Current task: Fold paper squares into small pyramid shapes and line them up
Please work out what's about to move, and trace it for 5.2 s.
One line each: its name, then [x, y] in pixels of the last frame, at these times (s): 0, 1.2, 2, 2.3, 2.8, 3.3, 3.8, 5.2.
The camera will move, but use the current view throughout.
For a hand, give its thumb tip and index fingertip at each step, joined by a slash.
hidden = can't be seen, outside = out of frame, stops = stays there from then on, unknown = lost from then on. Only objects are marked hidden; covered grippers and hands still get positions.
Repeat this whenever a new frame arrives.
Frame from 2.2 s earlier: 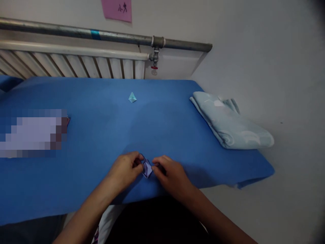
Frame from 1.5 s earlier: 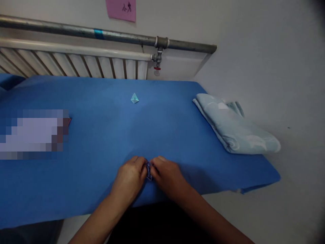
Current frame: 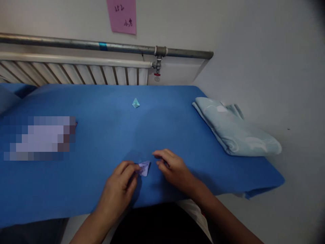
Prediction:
small purple origami pyramid: [144, 168] [139, 170] [140, 168] [140, 166] [140, 168] [141, 169] [142, 169] [143, 102]
left hand: [135, 174]/[143, 170] [133, 175]/[134, 169] [134, 166]/[137, 166] [136, 163]/[138, 164] [138, 165]/[139, 167] [130, 160]/[133, 163] [131, 173]/[136, 171] [136, 128]/[139, 131]
right hand: [159, 161]/[151, 156] [144, 168]/[139, 167] [143, 167]/[140, 169] [142, 169]/[140, 167] [141, 169]/[140, 168] [143, 170]/[139, 168] [155, 164]/[147, 167] [149, 103]/[146, 102]

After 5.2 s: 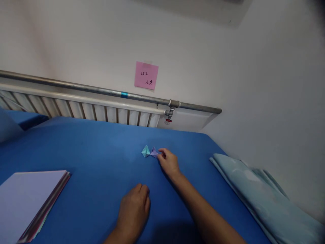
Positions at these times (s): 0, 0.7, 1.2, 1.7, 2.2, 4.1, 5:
lavender paper square: [25, 202] [25, 202] [25, 202] [25, 202] [25, 193] outside outside
light blue paper square: hidden hidden hidden hidden hidden [3, 212] [12, 205]
left hand: [144, 193]/[148, 198] [146, 194]/[149, 198] [146, 194]/[149, 197] [140, 195]/[144, 192] outside/[19, 217] outside [10, 238]/[24, 223]
right hand: [161, 155]/[157, 152] [159, 156]/[155, 154] [161, 156]/[158, 151] [162, 189]/[161, 181] outside/[171, 236] outside/[174, 232] outside/[173, 236]

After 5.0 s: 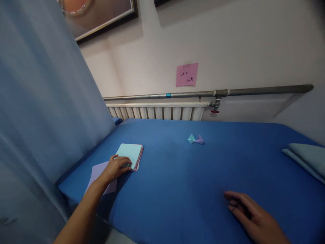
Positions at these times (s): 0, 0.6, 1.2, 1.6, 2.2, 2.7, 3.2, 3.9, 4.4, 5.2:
light blue paper square: [129, 154] [128, 153] [127, 144] [184, 193] [221, 239] [222, 228] [219, 225] [219, 223] [220, 225] [218, 227]
left hand: [131, 167]/[132, 164] [127, 159]/[128, 161] [124, 147]/[124, 148] [192, 216]/[202, 220] outside [196, 229]/[192, 226] [197, 219]/[189, 227] [196, 217]/[188, 228] [198, 219]/[188, 228] [191, 217]/[184, 213]
right hand: [229, 202]/[224, 195] [230, 203]/[224, 196] [228, 202]/[223, 195] [235, 228]/[221, 206] outside outside/[245, 228] [247, 241]/[237, 236] [247, 236]/[237, 234] [248, 239]/[237, 232] [249, 242]/[237, 230]

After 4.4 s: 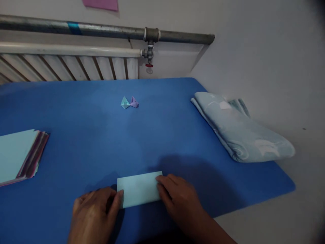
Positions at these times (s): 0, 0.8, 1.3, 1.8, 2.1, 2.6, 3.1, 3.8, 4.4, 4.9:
light blue paper square: [140, 189] [140, 188] [142, 187] [142, 188] [141, 189] [141, 190] [141, 188] [137, 207] [133, 204] [135, 202]
left hand: [124, 191]/[118, 200] [120, 190]/[115, 188] [141, 192]/[133, 189] [139, 196]/[131, 190] [134, 197]/[123, 189] [111, 201]/[101, 194] [151, 209]/[150, 197] outside/[143, 226] [139, 232]/[145, 224] [136, 225]/[140, 217]
right hand: [161, 183]/[156, 180] [162, 184]/[156, 179] [167, 185]/[159, 180] [153, 221]/[144, 200] [154, 224]/[147, 204] [174, 222]/[166, 202] [168, 201]/[163, 202] [160, 226]/[151, 212] [160, 227]/[151, 226] [165, 208]/[159, 207]

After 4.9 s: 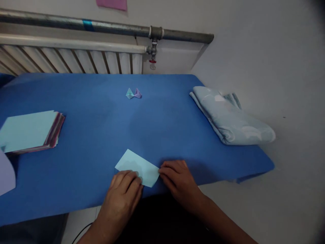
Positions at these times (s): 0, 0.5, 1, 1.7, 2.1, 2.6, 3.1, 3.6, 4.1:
left hand: [139, 184]/[142, 179] [138, 179]/[138, 177] [137, 174]/[137, 177] [137, 171]/[135, 175] [137, 170]/[135, 175] [138, 171]/[132, 174] [134, 176]/[150, 171] [130, 180]/[146, 173] [111, 196]/[130, 181]
right hand: [163, 172]/[158, 172] [161, 168]/[159, 170] [161, 166]/[161, 170] [162, 165]/[161, 170] [162, 165]/[161, 170] [162, 167]/[161, 170] [164, 166]/[160, 168] [154, 194]/[146, 176] [162, 191]/[154, 176]

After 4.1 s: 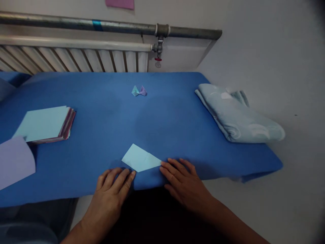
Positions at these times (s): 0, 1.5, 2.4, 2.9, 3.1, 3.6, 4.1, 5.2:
light blue paper square: [140, 159] [153, 180] [151, 171] [153, 170] [153, 169] [153, 167] [153, 166] [153, 164]
left hand: [119, 184]/[135, 172] [144, 182]/[147, 180] [140, 175]/[150, 174] [142, 181]/[150, 175] [144, 178]/[150, 175] [144, 175]/[149, 174] [144, 173]/[149, 174] [145, 169]/[146, 171]
right hand: [166, 183]/[159, 169] [162, 190]/[163, 160] [164, 182]/[155, 179] [166, 181]/[161, 180] [168, 180]/[164, 178] [172, 178]/[169, 179] [174, 179]/[171, 177] [172, 175]/[169, 178]

